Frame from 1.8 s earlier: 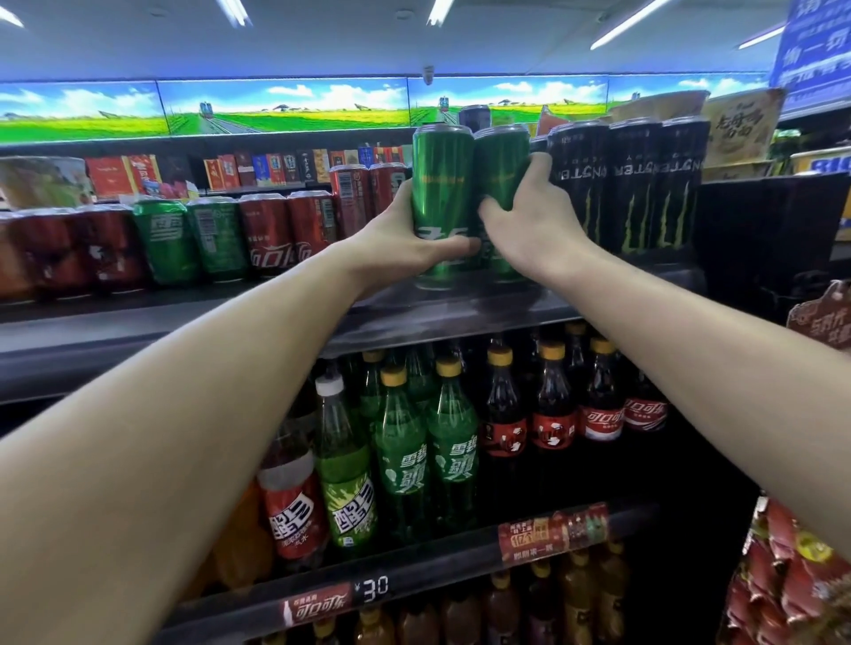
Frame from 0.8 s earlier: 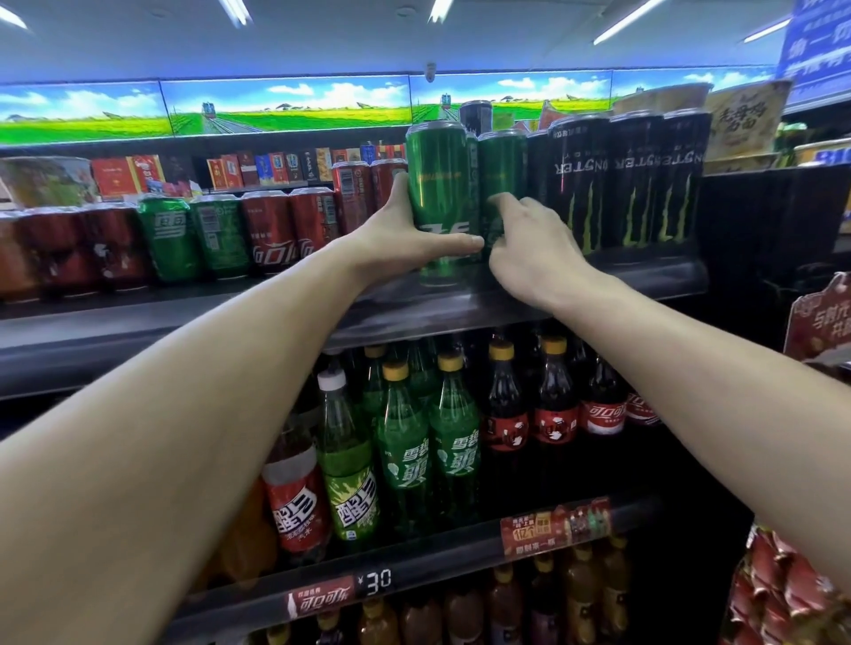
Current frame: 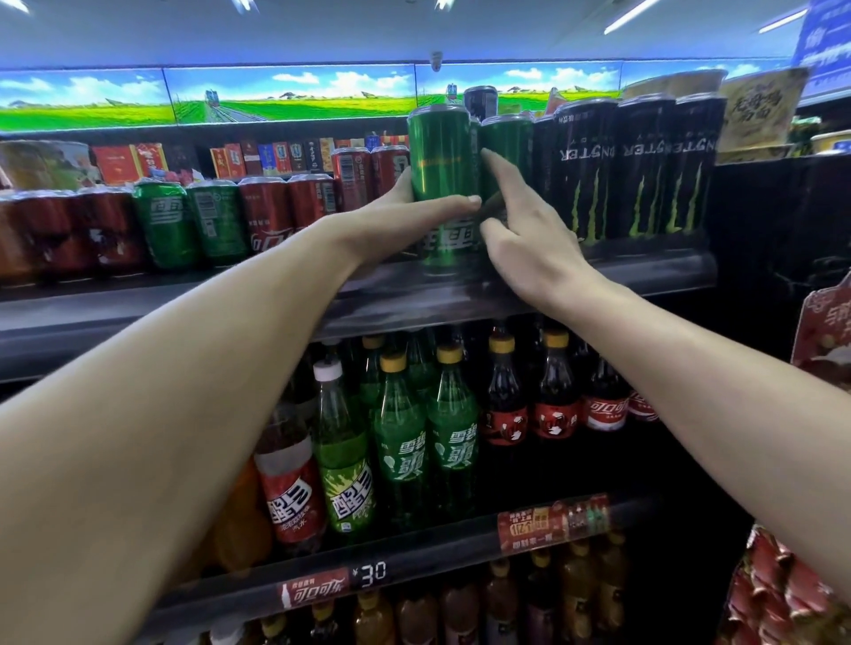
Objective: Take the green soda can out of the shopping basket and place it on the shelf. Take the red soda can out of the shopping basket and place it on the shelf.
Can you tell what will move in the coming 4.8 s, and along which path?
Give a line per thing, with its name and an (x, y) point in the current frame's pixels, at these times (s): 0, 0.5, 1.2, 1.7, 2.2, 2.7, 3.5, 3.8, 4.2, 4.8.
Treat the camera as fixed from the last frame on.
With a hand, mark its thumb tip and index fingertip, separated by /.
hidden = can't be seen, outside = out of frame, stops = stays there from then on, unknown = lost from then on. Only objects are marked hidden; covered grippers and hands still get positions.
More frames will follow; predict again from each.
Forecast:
tall green Sprite can: (443, 186) (453, 182) (531, 172) stops
left hand: (485, 208)/(447, 169) (498, 213)/(433, 191) (482, 233)/(485, 223) (228, 553)/(230, 538) outside outside outside outside outside outside
right hand: (490, 218)/(484, 142) (473, 146)/(477, 104) (502, 207)/(500, 205) (283, 502)/(284, 478) outside outside outside outside outside outside

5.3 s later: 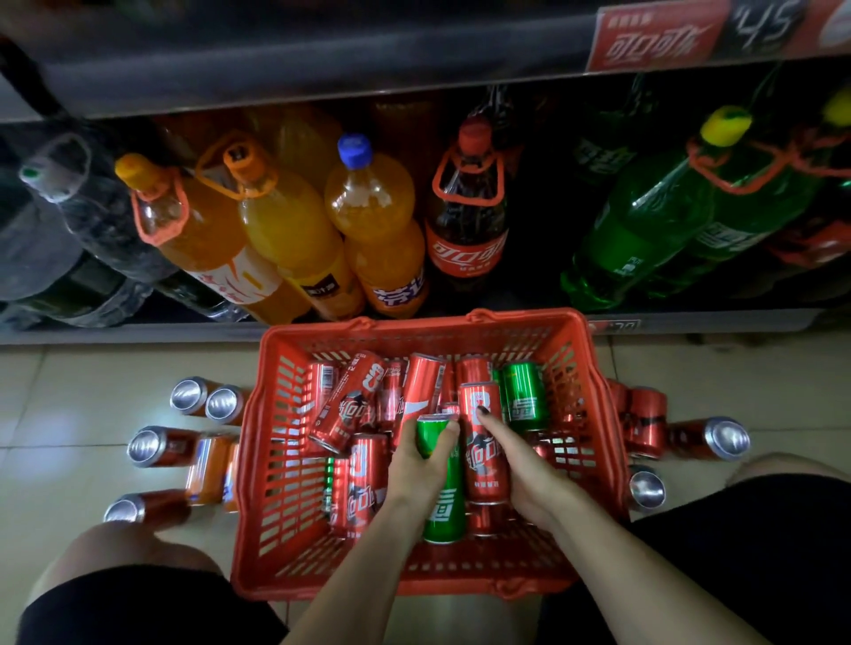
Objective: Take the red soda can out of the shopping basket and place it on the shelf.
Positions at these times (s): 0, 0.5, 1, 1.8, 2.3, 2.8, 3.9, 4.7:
tall green Sprite can: (440, 479) (437, 490) (423, 445) hidden hidden hidden hidden hidden
tall red Coca-Cola can: (484, 443) (483, 459) (523, 400) hidden hidden hidden hidden hidden
tall red Coca-Cola can: (452, 432) (458, 404) (469, 348) hidden hidden hidden hidden hidden
left hand: (464, 422)/(445, 421) (459, 416)/(425, 409) (472, 307)/(441, 312) unknown
right hand: (471, 416)/(453, 422) (465, 429)/(459, 424) (500, 364)/(485, 329) unknown

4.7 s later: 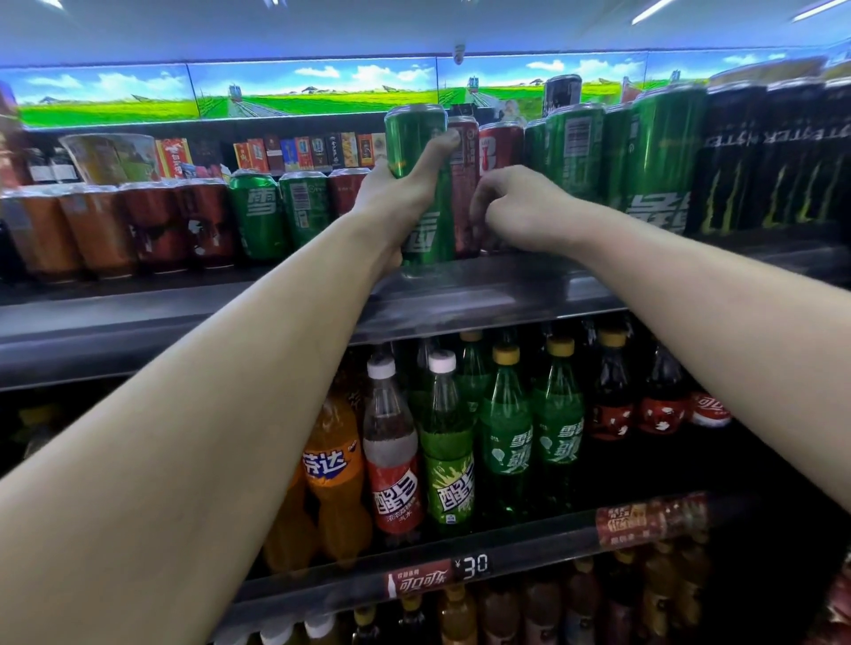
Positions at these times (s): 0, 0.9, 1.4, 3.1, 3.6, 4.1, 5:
tall green Sprite can: (420, 186) (418, 184) (560, 181) (604, 169) (604, 169) (604, 169) hidden
left hand: (468, 124)/(434, 167) (458, 122)/(440, 172) (632, 98)/(559, 167) unknown
right hand: (502, 218)/(473, 230) (490, 208)/(455, 203) (616, 218)/(592, 199) (491, 236)/(485, 250) (479, 237)/(474, 245) (451, 216)/(431, 205) outside

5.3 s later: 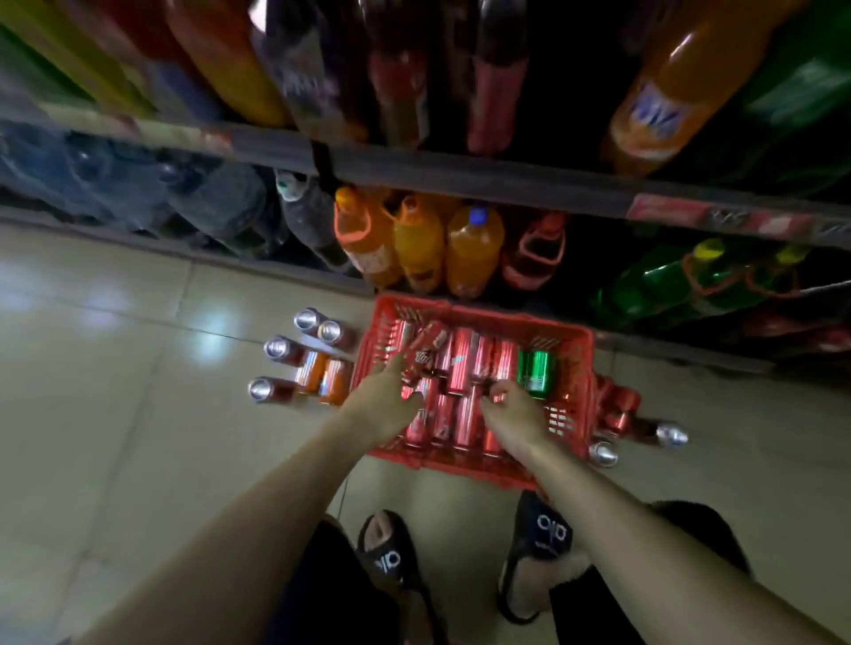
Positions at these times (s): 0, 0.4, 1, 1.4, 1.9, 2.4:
tall red Coca-Cola can: (424, 351) (424, 350) (407, 379) (398, 405) (411, 400) (434, 409)
tall red Coca-Cola can: (461, 360) (461, 360) (456, 397) (450, 411) (450, 410) (459, 413)
left hand: (418, 394)/(406, 367) (429, 371)/(411, 351) (409, 403)/(399, 393) (432, 414)/(397, 383) (436, 395)/(430, 388) (446, 376)/(445, 387)
right hand: (477, 396)/(485, 394) (454, 362)/(468, 363) (446, 400)/(459, 394) (440, 410)/(448, 405) (451, 393)/(458, 398) (448, 387)/(444, 394)

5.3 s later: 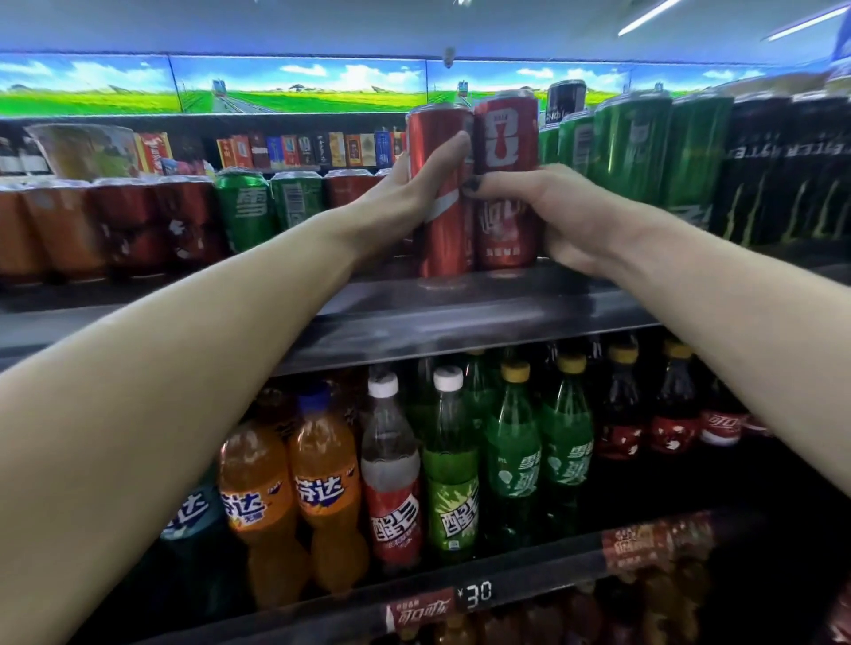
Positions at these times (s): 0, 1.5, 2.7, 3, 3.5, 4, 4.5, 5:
tall red Coca-Cola can: (440, 190) (439, 190) (455, 192) (515, 188) (537, 185) hidden hidden hidden
tall red Coca-Cola can: hidden (479, 188) (463, 193) (459, 194) (469, 193) hidden hidden hidden
left hand: (470, 163)/(472, 152) (468, 148)/(474, 183) (483, 163)/(442, 221) (496, 201)/(491, 214) (454, 214)/(458, 210) outside outside outside
right hand: (464, 195)/(454, 187) (501, 227)/(496, 241) (547, 225)/(495, 216) (535, 234)/(502, 220) (508, 227)/(513, 253) (410, 559)/(391, 547) outside outside

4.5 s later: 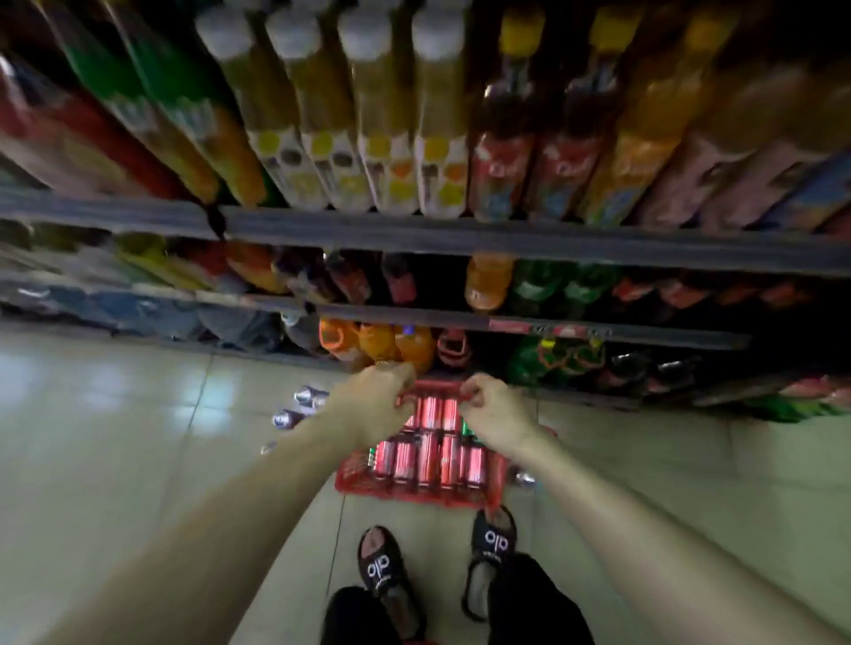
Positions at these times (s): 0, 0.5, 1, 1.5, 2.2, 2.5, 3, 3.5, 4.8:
left hand: (414, 398)/(408, 390) (414, 457)/(411, 444) (432, 449)/(419, 436) (415, 431)/(411, 426) (396, 424)/(367, 404) (388, 426)/(366, 405) (389, 420)/(359, 406) stops
right hand: (460, 407)/(455, 399) (441, 460)/(448, 457) (440, 441)/(449, 446) (432, 450)/(437, 449) (424, 447)/(426, 446) stops

